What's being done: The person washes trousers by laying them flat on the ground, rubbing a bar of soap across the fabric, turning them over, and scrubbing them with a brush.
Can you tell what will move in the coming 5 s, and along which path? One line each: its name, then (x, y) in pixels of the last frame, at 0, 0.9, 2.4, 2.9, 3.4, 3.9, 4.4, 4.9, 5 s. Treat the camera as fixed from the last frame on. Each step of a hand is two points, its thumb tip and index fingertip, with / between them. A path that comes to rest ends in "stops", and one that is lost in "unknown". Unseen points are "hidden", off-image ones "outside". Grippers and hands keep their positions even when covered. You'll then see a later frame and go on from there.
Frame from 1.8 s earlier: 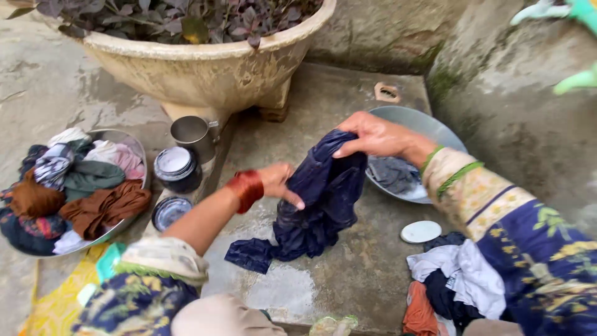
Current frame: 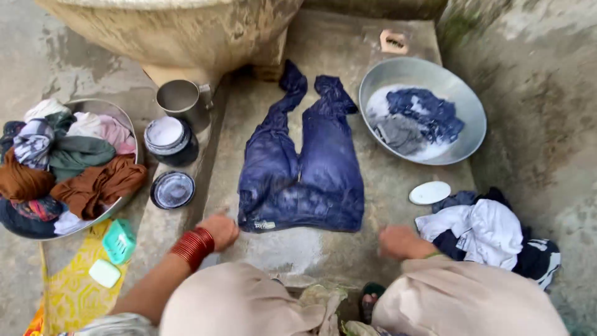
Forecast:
navy blue trousers: (300, 173) (302, 167) (291, 161) (300, 163) (298, 156) (302, 169) (294, 157) (297, 168) (299, 163)
left hand: (232, 226)/(231, 224) (263, 196)/(260, 182) (284, 214)/(295, 191) (271, 208)/(270, 208) (312, 137)/(308, 135) (316, 135)/(307, 128) (291, 110)/(283, 103) (306, 102)/(305, 98) (307, 100)/(306, 91)
right hand: (382, 245)/(383, 231) (353, 213)/(341, 195) (344, 238)/(345, 213) (334, 231)/(332, 226) (339, 163)/(344, 158) (334, 154)/(342, 132) (333, 149)/(336, 131) (331, 165)/(330, 137) (332, 165)/(331, 137)

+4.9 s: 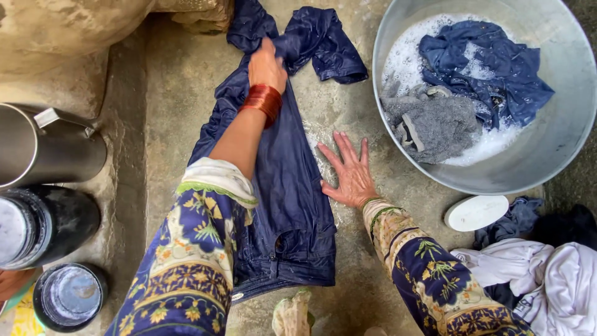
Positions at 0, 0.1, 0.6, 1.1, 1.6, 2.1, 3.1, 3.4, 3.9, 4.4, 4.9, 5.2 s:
navy blue trousers: (275, 173) (276, 168) (246, 189) (246, 189) (229, 199) (264, 228) (253, 221) stops
white oval scrub brush with orange bristles: (477, 212) (477, 212) (477, 212) (477, 212) (477, 212) (477, 212) (392, 106) (377, 157) (403, 153) (378, 120) (305, 242) (295, 169)
grey knit garment: (434, 126) (434, 126) (434, 126) (434, 126) (434, 126) (434, 126) (434, 126) (428, 138) (468, 164) stops
left hand: (276, 64)/(274, 55) (277, 62)/(274, 45) (262, 281)/(271, 238) (255, 315)/(271, 275) (246, 274)/(250, 258) (299, 320)/(294, 304) (338, 312)/(335, 265) (339, 318)/(335, 269) (338, 316)/(335, 269) (338, 312)/(339, 270) outside/(347, 307) outside/(343, 301)
right hand: (323, 185)/(320, 142) (325, 185)/(320, 142) (310, 192)/(312, 148) (318, 310)/(302, 279) (315, 288)/(301, 280) (447, 253)/(434, 223) (382, 95)/(379, 87) (376, 181)/(380, 141) (404, 158)/(399, 132) (372, 131)/(377, 102) (300, 257)/(286, 231) (298, 202)/(286, 172)

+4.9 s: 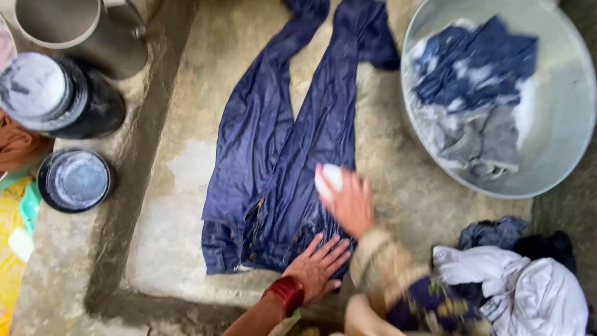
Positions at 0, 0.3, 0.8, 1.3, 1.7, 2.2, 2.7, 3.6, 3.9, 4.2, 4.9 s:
white oval scrub brush with orange bristles: (329, 182) (330, 126) (335, 118) (329, 129) (339, 100) (342, 92) (342, 93) (303, 171) (313, 116) (295, 123) (311, 80)
left hand: (339, 289)/(346, 257) (335, 284)/(343, 252) (338, 287)/(346, 256) (337, 285)/(345, 254) (339, 280)/(348, 249) (341, 285)/(349, 255) (341, 286)/(350, 256) (319, 275)/(327, 243) (314, 280)/(324, 246) (317, 280)/(325, 244) (320, 271)/(327, 236)
right hand: (321, 195)/(318, 167) (327, 156)/(328, 124) (332, 149)/(333, 124) (327, 163)/(327, 131) (333, 123)/(335, 95) (333, 122)/(335, 95) (332, 126)/(333, 99) (307, 194)/(294, 170) (311, 155)/(315, 127) (303, 154)/(292, 131) (304, 102)/(305, 74)

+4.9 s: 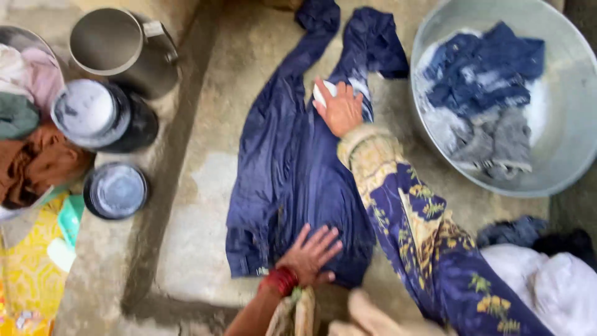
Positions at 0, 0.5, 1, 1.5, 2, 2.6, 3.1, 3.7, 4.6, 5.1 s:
navy blue trousers: (298, 163) (300, 181) (312, 180) (326, 200) (324, 193) (326, 183) (325, 196) stops
white oval scrub brush with orange bristles: (326, 93) (477, 274) (477, 274) (477, 274) (477, 274) (477, 274) (477, 274) (466, 116) (380, 156) (375, 166)
left hand: (334, 279)/(340, 243) (324, 265)/(328, 256) (354, 293)/(367, 268) (369, 308)/(391, 273) (302, 254)/(315, 239) (332, 131)/(326, 122) (358, 174)/(358, 139) (372, 297)/(382, 260) (378, 302)/(386, 266) (385, 308)/(391, 271)
right hand: (316, 110)/(317, 82) (392, 221)/(396, 195) (355, 182)/(346, 176) (421, 206)/(409, 184) (382, 275)/(380, 249) (383, 167)/(385, 140) (401, 189)/(411, 159) (429, 127)/(455, 94) (365, 167)/(367, 140) (370, 181)/(368, 154)

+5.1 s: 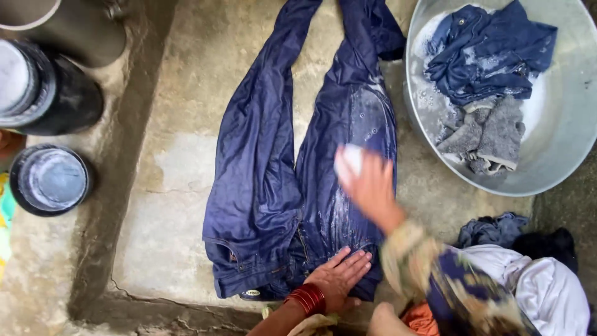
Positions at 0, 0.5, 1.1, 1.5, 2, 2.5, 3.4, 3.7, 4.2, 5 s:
white oval scrub brush with orange bristles: (349, 163) (349, 172) (355, 117) (321, 199) (321, 226) (306, 244) (320, 125) (338, 182) (350, 198) (348, 131)
left hand: (358, 305)/(365, 267) (357, 308)/(363, 268) (354, 311)/(362, 271) (343, 327)/(350, 285) (349, 327)/(356, 290) (348, 312)/(356, 286) (346, 298)/(357, 271) (351, 305)/(360, 264) (350, 301)/(360, 266) (342, 294)/(358, 269)
right hand: (345, 175)/(344, 146) (345, 184)/(344, 157) (345, 140)/(347, 113) (327, 209)/(317, 186) (322, 231)/(306, 214) (304, 252)/(286, 227) (313, 153)/(312, 122) (337, 194)/(329, 169) (349, 208)/(341, 184) (337, 152)/(338, 122)

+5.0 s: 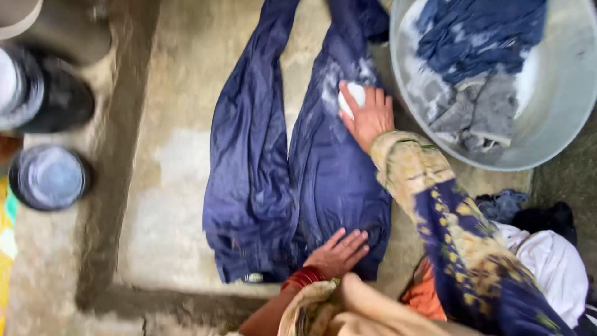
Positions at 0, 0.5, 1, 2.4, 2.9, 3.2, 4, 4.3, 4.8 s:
navy blue trousers: (296, 177) (296, 177) (296, 177) (342, 170) (326, 167) (318, 163) (323, 148) (329, 142) (329, 142)
white oval scrub brush with orange bristles: (352, 99) (334, 75) (350, 88) (478, 176) stops
left hand: (352, 267)/(368, 243) (353, 290)/(366, 259) (368, 283)/(380, 264) (309, 232)/(296, 214) (246, 234)/(241, 237) (228, 148)/(225, 143) (240, 69)/(230, 61) (273, 253)/(281, 206) outside
right hand: (341, 123)/(340, 90) (321, 93)/(322, 61) (337, 110)/(338, 75) (341, 135)/(343, 126) (301, 60)/(307, 51) (293, 112)/(311, 109) (320, 103)/(325, 93) (334, 234)/(319, 200) (389, 331)/(373, 282)

